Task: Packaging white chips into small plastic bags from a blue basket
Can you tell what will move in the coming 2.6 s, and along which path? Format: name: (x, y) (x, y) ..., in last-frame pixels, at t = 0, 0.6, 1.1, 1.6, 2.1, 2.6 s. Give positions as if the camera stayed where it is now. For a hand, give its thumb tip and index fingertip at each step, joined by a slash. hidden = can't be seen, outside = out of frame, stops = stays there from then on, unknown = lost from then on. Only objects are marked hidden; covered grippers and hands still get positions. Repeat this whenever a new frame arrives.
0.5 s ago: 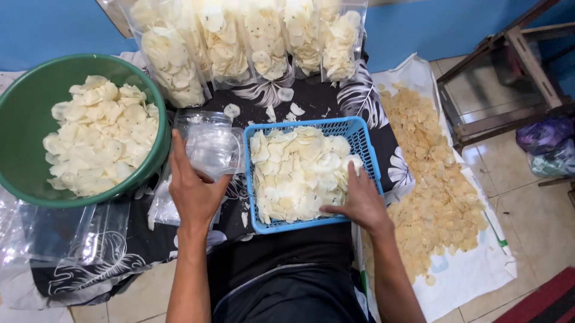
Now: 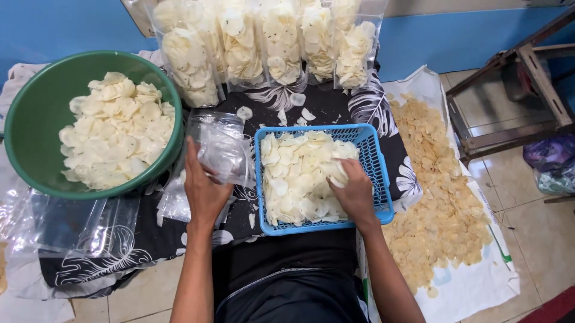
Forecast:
small clear plastic bag: (225, 157) (227, 168) (235, 168) (237, 166) (234, 158) (231, 161)
pinch of white chips: hidden hidden (338, 163) (314, 163) (265, 153) hidden
left hand: (238, 171)/(191, 137) (241, 162)/(200, 150) (242, 162)/(207, 148) stops
right hand: (327, 179)/(332, 159) (337, 172)/(334, 154) (332, 158)/(331, 154) (322, 152)/(323, 147) (266, 159)/(266, 147) (255, 170)/(264, 139)

